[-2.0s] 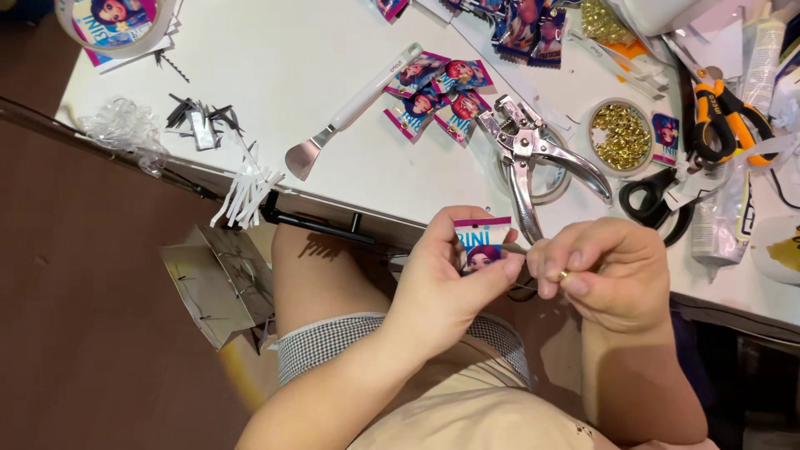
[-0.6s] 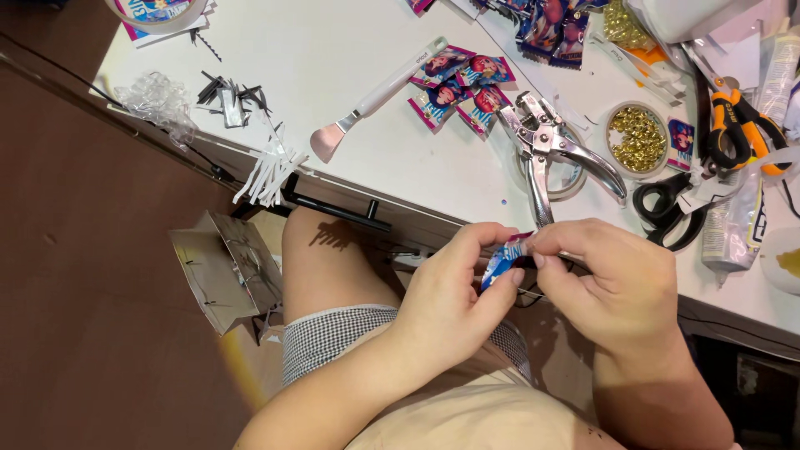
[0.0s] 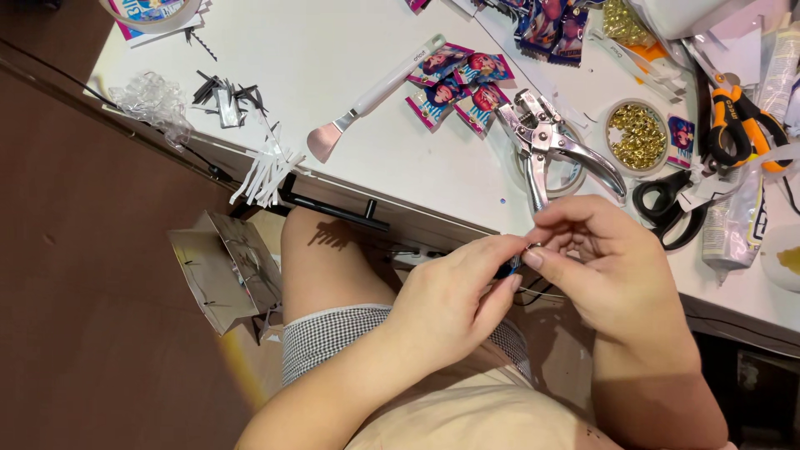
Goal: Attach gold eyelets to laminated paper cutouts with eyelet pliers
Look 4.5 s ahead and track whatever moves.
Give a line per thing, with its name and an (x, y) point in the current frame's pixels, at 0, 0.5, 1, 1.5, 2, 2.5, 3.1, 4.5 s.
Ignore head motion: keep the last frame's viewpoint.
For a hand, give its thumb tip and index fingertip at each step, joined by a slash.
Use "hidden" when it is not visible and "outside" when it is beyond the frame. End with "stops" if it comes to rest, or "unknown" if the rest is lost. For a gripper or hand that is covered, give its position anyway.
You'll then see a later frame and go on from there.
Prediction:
pink and blue laminated BINI packet: (510, 264) (502, 244) (462, 214) (445, 199) (432, 181) (459, 195) (463, 191) (537, 213)
silver eyelet pliers: (542, 138) (542, 138) (542, 138) (547, 140) (509, 295) (506, 290) (508, 287) (509, 276)
left hand: (512, 277)/(521, 241) (507, 267)/(499, 218) (464, 225)/(485, 190) (450, 213)/(465, 194) (430, 196)/(442, 168) (456, 214)/(467, 186) (457, 220)/(481, 198) (533, 329)/(520, 269)
right hand: (532, 252)/(536, 234) (533, 246)/(534, 239) (531, 237)/(584, 149) (529, 218)/(591, 122) (603, 366)/(492, 299) (595, 361)/(485, 294) (565, 357)/(515, 277) (492, 354)/(486, 306)

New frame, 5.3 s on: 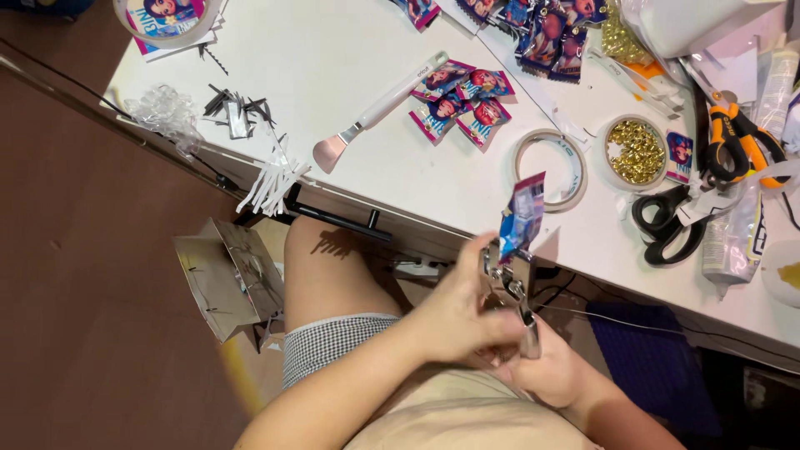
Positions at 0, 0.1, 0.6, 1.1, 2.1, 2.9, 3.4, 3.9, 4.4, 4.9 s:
pink and blue laminated BINI packet: (522, 216) (504, 226) (478, 231) (432, 191) (473, 92) stops
silver eyelet pliers: (512, 290) (506, 312) (505, 323) (513, 300) (549, 155) stops
pink and blue laminated BINI packet: (419, 11) (419, 11) (419, 11) (419, 11) outside outside (482, 272) (489, 306) (496, 312) (491, 287)
left hand: (519, 329)/(510, 254) (481, 287)/(497, 215) (477, 258)/(499, 213) (441, 216)/(453, 170) (432, 15)/outside (381, 22)/outside (469, 286)/(472, 242) (494, 315)/(494, 285) (491, 319)/(500, 296) (486, 306)/(494, 249)
right hand: (498, 384)/(486, 342) (499, 382)/(479, 332) (598, 404)/(452, 339) (544, 399)/(481, 302) (553, 200)/(583, 169) (563, 228)/(578, 198) (544, 309)/(542, 266) (512, 310)/(501, 307) (508, 316)/(513, 283) (509, 310)/(520, 298)

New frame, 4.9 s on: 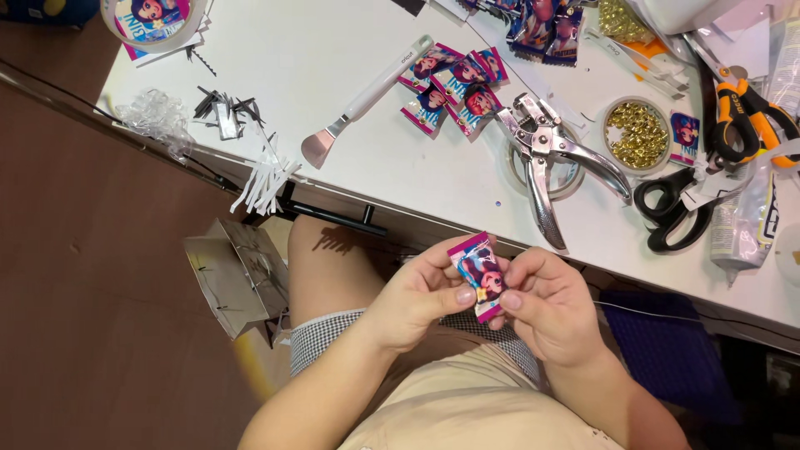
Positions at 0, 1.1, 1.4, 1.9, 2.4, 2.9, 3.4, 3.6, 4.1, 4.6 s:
silver eyelet pliers: (542, 141) (533, 149) (577, 276) (489, 324) (502, 317) (510, 320) (496, 318) (494, 318) (495, 315) (512, 308)
pink and blue laminated BINI packet: (481, 276) (412, 246) (415, 226) (453, 237) (478, 254) (485, 259) (485, 260) (484, 262) (491, 259) (512, 248)
left hand: (477, 296)/(486, 237) (405, 224)/(447, 213) (416, 206)/(453, 208) (459, 208)/(491, 221) (480, 223)/(507, 236) (495, 232)/(519, 250) (491, 233)/(515, 254) (493, 237)/(517, 254) (500, 239)/(522, 254) (473, 257)/(474, 237)
right hand: (503, 299)/(515, 286) (533, 226)/(564, 129) (601, 283)/(512, 352) (559, 390)/(464, 354) (578, 391)/(475, 333) (584, 384)/(477, 308) (523, 382)/(462, 318) (509, 378)/(464, 321) (499, 380)/(470, 329) (505, 366)/(486, 306)

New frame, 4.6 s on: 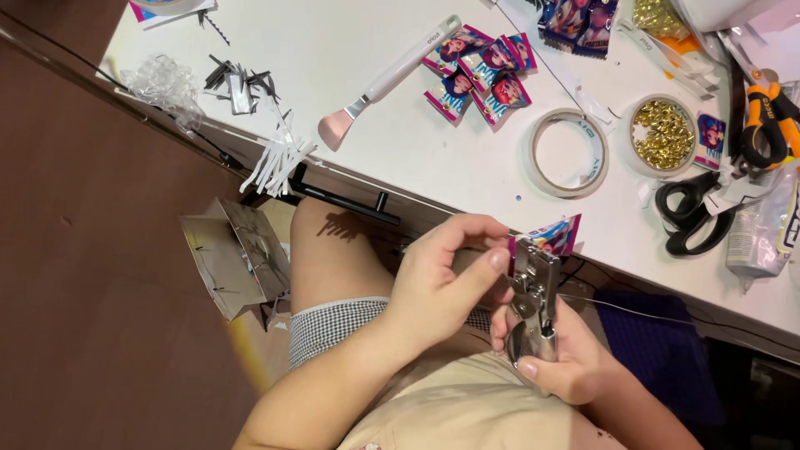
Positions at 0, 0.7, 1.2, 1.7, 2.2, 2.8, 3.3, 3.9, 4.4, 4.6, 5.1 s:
silver eyelet pliers: (532, 304) (539, 301) (587, 146) (578, 140) stops
pink and blue laminated BINI packet: (549, 241) (479, 171) (499, 171) (542, 187) (541, 213) (521, 221) (483, 218) (499, 212) (517, 165) (525, 134) (527, 144)
left hand: (498, 249)/(499, 228) (431, 184)/(438, 195) (450, 193)/(454, 203) (488, 212)/(494, 213) (524, 243)/(518, 247) (522, 255)/(512, 254) (481, 233)/(481, 237) (466, 226)/(466, 217) (486, 165)/(480, 152) (494, 130)/(479, 104) (495, 137)/(486, 109)
right hand: (522, 363)/(503, 300) (571, 375)/(506, 290) (571, 198)/(592, 160) (539, 251)/(537, 227) (531, 247)/(528, 249) (529, 246)/(532, 260) (678, 183)/(679, 168) (672, 131)/(657, 117) (681, 125)/(660, 120) (686, 127)/(662, 125) (672, 139)/(651, 144)

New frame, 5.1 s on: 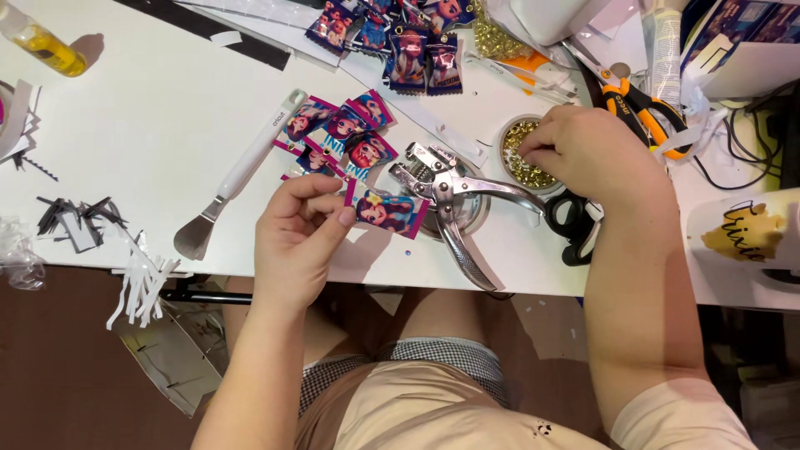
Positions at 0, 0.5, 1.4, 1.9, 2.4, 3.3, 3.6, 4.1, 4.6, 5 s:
right hand: (540, 156)/(526, 162) (530, 158)/(519, 154) (548, 147)/(527, 148) (540, 154)/(519, 153) (541, 145)/(527, 143) (541, 164)/(526, 162) (538, 160)/(521, 158) (551, 156)/(526, 155) (534, 156)/(528, 154) (561, 142)/(546, 135)

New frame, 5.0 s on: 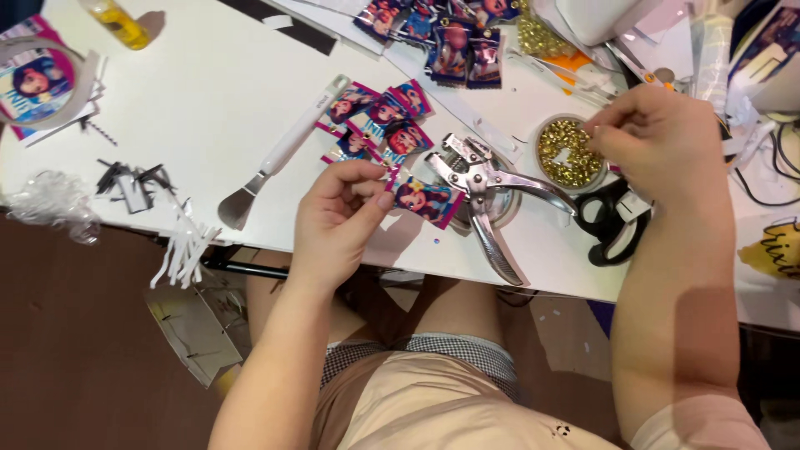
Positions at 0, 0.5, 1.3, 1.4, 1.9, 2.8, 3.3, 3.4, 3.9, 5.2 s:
pink and blue laminated BINI packet: (426, 199) (425, 200) (420, 202) (417, 206) (413, 208) (404, 194) (400, 194) (392, 201) (392, 203) (428, 241)
left hand: (386, 196)/(377, 174) (390, 200)/(384, 176) (385, 196)/(389, 179) (384, 194)/(386, 180) (385, 195)/(387, 180) (390, 199)/(380, 156) (391, 202)/(378, 157) (385, 199)/(374, 156) (382, 194)/(363, 145) (398, 218)/(388, 170)
right hand: (603, 141)/(588, 133) (529, 167)/(526, 155) (419, 185)/(413, 177) (418, 175)/(410, 177) (411, 183)/(397, 183) (407, 179)/(396, 173) (404, 185)/(390, 175) (395, 194)/(381, 186) (389, 197)/(384, 173) (423, 219)/(421, 210)

